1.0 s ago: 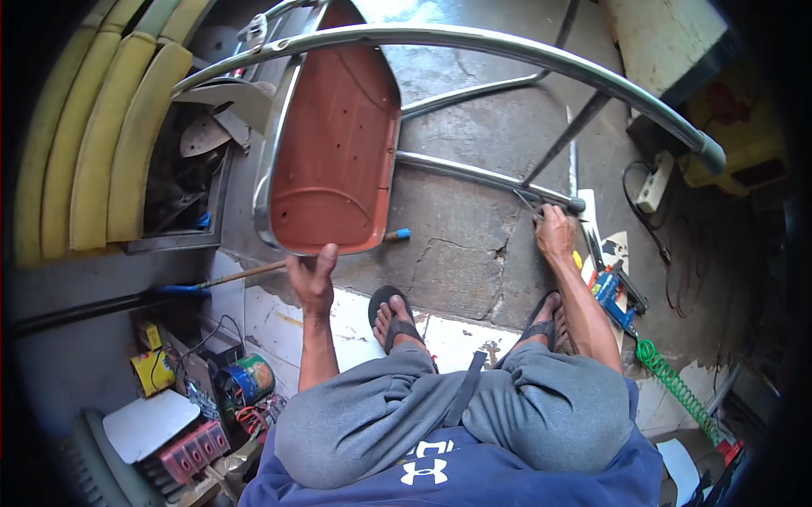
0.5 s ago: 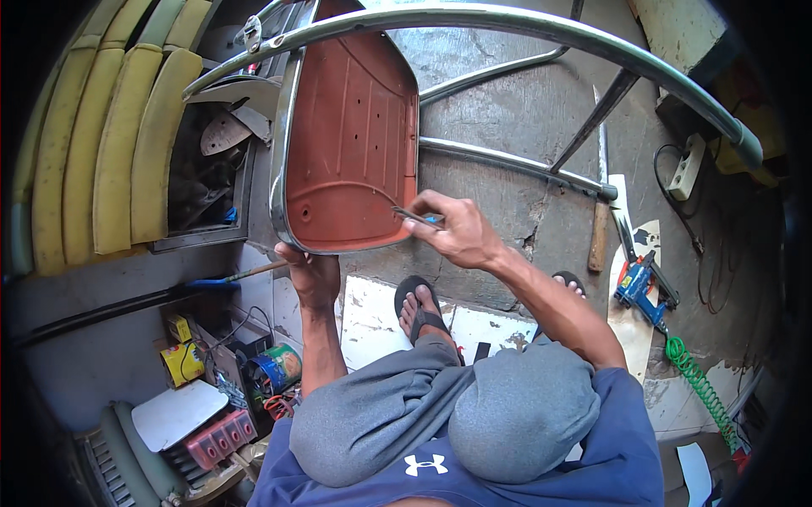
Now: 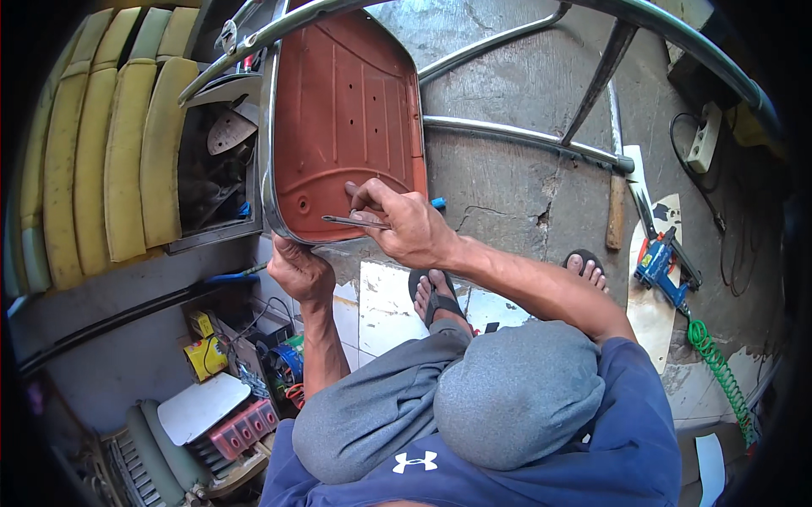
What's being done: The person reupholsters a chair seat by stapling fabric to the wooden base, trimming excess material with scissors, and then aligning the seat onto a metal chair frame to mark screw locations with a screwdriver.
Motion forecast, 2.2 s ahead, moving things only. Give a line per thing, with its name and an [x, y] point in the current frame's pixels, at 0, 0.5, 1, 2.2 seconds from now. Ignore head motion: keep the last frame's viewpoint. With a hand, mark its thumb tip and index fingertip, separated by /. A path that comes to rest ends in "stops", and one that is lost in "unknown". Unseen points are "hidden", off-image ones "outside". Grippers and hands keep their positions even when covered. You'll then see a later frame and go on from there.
thin metal screwdriver: [355, 222] [348, 225] [340, 211] [313, 209]
left hand: [281, 236]/[301, 216] [257, 237]/[281, 203] [280, 245]/[286, 201] [313, 230]/[291, 207]
right hand: [360, 219]/[363, 204] [355, 222]/[360, 207] [348, 218]/[350, 204] [329, 220]/[332, 209]

